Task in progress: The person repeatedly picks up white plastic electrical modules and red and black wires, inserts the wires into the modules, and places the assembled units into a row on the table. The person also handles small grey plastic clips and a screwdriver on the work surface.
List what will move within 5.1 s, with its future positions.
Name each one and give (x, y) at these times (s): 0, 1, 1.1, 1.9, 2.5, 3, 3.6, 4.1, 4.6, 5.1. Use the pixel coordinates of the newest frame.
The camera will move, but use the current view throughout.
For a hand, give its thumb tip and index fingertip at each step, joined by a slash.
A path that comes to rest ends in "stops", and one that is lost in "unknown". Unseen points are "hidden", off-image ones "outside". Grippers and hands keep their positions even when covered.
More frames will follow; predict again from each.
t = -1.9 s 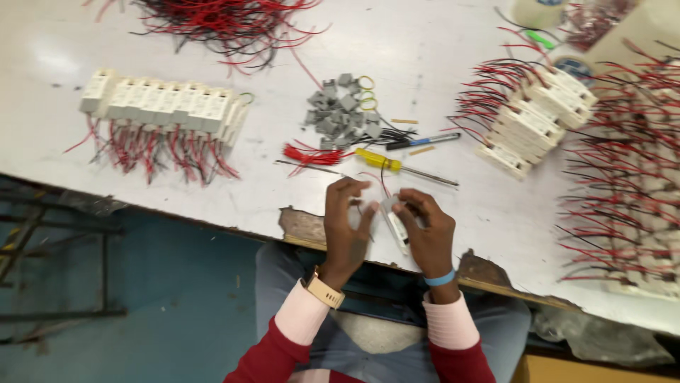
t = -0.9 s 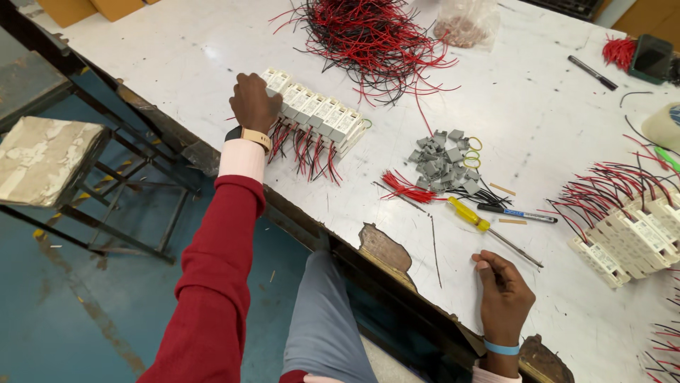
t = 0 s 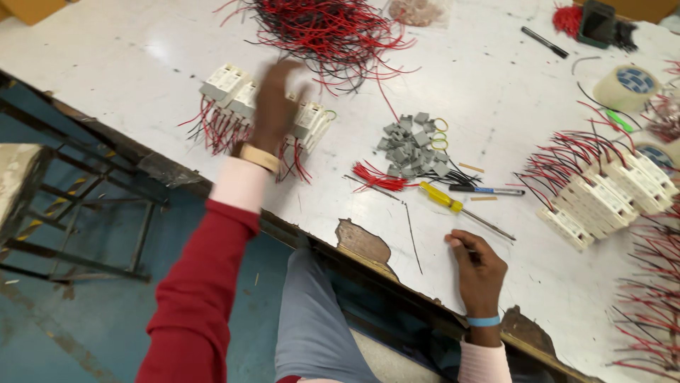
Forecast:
white module with red and black wires: (609, 198) (609, 198) (620, 197) (474, 263) (468, 265) (475, 269) stops
small grey plastic clip: hidden (567, 281) (561, 278) (528, 270) (496, 264) (471, 259) stops
left hand: (309, 91)/(302, 70) (578, 218)/(611, 209) (605, 201)/(637, 196) (464, 258)/(467, 241) (455, 255)/(459, 249) stops
right hand: (454, 241)/(456, 232) (560, 276)/(572, 272) (561, 277)/(569, 276) (515, 270)/(533, 255) (456, 262)/(471, 247) (460, 267)/(468, 248) (461, 265)/(471, 248) (466, 265)/(475, 248) (462, 265)/(471, 247) (464, 265)/(469, 254)

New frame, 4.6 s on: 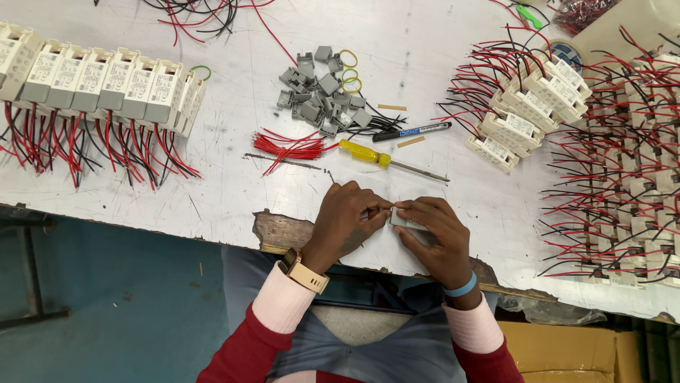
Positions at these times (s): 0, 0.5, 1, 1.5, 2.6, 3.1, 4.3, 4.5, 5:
white module with red and black wires: (407, 218) (406, 216) (405, 215) (402, 216) (411, 195) (404, 200) (409, 194) (409, 197) (398, 216)
small grey plastic clip: (399, 218) (399, 216) (399, 215) (395, 213) hidden (399, 200) (395, 177) (400, 176) (386, 186)
left hand: (389, 216)/(389, 211) (390, 217)/(390, 211) (389, 216)/(389, 210) (386, 213)/(384, 206) (404, 207)/(405, 180) (391, 206)/(396, 184) (383, 185)/(385, 171) (387, 189)/(386, 172) (376, 211)/(370, 187)
right hand: (395, 229)/(400, 209) (398, 227)/(400, 216) (397, 228)/(399, 216) (402, 234)/(394, 214) (407, 199)/(414, 180) (398, 202)/(409, 184) (411, 198)/(409, 177) (421, 195)/(408, 178) (392, 214)/(394, 191)

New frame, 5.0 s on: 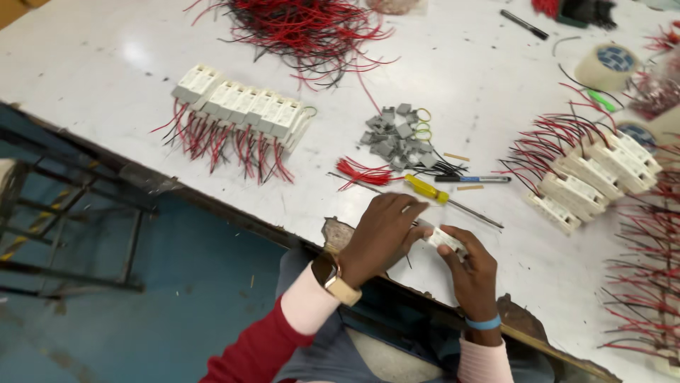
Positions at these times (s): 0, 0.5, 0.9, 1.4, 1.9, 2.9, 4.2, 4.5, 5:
white module with red and black wires: (445, 242) (438, 238) (438, 241) (441, 239) (437, 239) (163, 82) (187, 84) (187, 84) hidden
small grey plastic clip: (440, 222) (423, 229) (420, 228) (417, 228) (415, 228) hidden (181, 96) (181, 96) hidden
small grey plastic clip: hidden hidden hidden hidden hidden hidden (398, 142) (508, 237) (532, 262)
left hand: (426, 235)/(424, 214) (429, 242)/(429, 222) (433, 241)/(433, 225) (441, 243)/(436, 232) (419, 231)/(416, 218) (217, 95)/(170, 65) (393, 142)/(405, 134) (491, 230)/(518, 219) (539, 191)/(560, 178)
right hand: (440, 246)/(444, 227) (430, 243)/(440, 225) (429, 244)/(438, 226) (444, 251)/(444, 229) (428, 251)/(452, 222) (429, 243)/(436, 228) (440, 232)/(450, 217) (503, 246)/(514, 234) (515, 267)/(534, 248)

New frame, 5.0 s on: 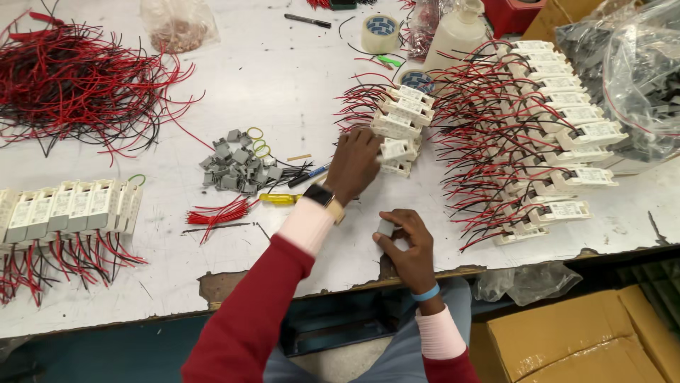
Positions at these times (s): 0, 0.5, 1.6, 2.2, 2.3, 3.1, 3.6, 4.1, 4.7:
white module with red and black wires: (393, 150) (337, 239) (321, 241) (317, 239) (316, 239) (325, 237) stops
small grey plastic clip: (386, 227) (333, 241) (298, 244) (301, 240) (300, 240) hidden hidden hidden hidden
left hand: (373, 162)/(380, 145) (320, 250)/(319, 229) (308, 241)/(309, 232) (308, 241)/(309, 232) (308, 240)/(309, 232) (321, 238)/(318, 217) (325, 243)/(321, 224) (324, 244)/(321, 233) (324, 240)/(322, 231)
right hand: (376, 237)/(381, 215) (334, 251)/(339, 231) (315, 251)/(312, 237) (315, 249)/(315, 237) (315, 252)/(314, 240) (318, 245)/(324, 221) (315, 245)/(323, 223) (318, 247)/(325, 232) (315, 244)/(323, 229)

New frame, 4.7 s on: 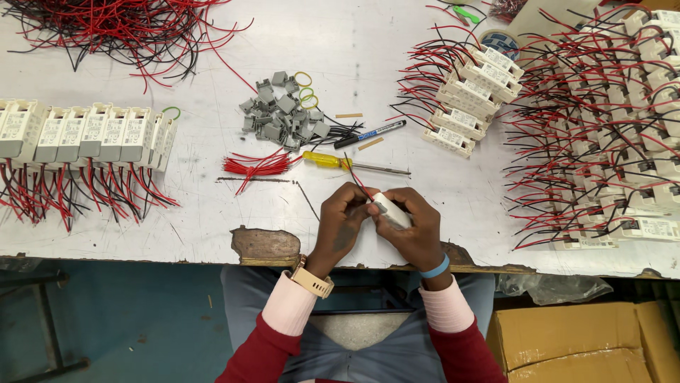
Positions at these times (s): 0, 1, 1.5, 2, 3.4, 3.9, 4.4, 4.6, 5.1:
white module with red and black wires: (391, 212) (382, 209) (326, 201) outside outside stops
white module with red and black wires: (469, 101) (469, 101) (469, 101) (469, 101) (469, 101) (482, 100) (433, 171) (392, 198) (377, 205)
small grey plastic clip: hidden (373, 194) hidden hidden outside stops
small grey plastic clip: hidden hidden hidden hidden (391, 194) (440, 177) (456, 178) (408, 196) (372, 202)
left hand: (377, 207)/(376, 197) (347, 195)/(344, 185) (314, 213)/(301, 183) (57, 135)/(11, 137) (394, 191)/(391, 191) (449, 107)/(454, 101) (402, 173)/(399, 171) (366, 199)/(366, 195) (361, 203)/(359, 201)
right hand: (373, 212)/(384, 197) (383, 206)/(381, 187) (370, 218)/(384, 192) (370, 210)/(372, 197) (386, 202)/(395, 180) (435, 183)/(449, 182) (443, 184)/(461, 177) (401, 202)/(415, 187) (370, 214)/(368, 189)

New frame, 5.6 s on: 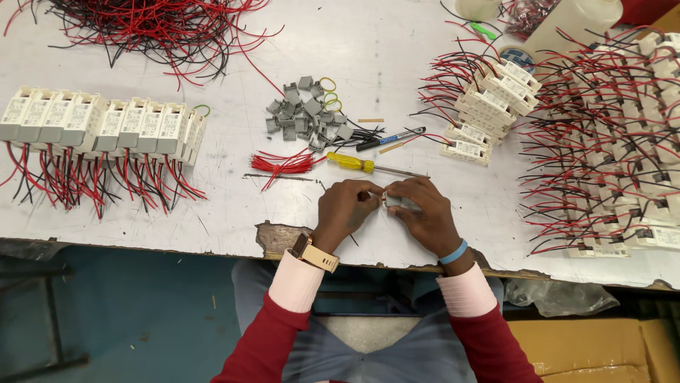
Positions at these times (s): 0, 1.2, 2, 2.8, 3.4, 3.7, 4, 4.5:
white module with red and black wires: (396, 201) (392, 202) (416, 207) (413, 210) (413, 207) (414, 212) (416, 205) (407, 209)
left hand: (381, 201)/(382, 195) (381, 199)/(382, 194) (407, 211)/(398, 185) (401, 214)/(398, 197) (405, 215)/(403, 194) (401, 210)/(404, 198) (398, 204)/(399, 190) (395, 205)/(393, 194)
right hand: (388, 212)/(389, 190) (392, 212)/(392, 195) (400, 209)/(423, 187) (397, 216)/(410, 196) (396, 213)/(411, 197) (395, 209)/(413, 204) (401, 205)/(412, 193) (393, 209)/(404, 194)

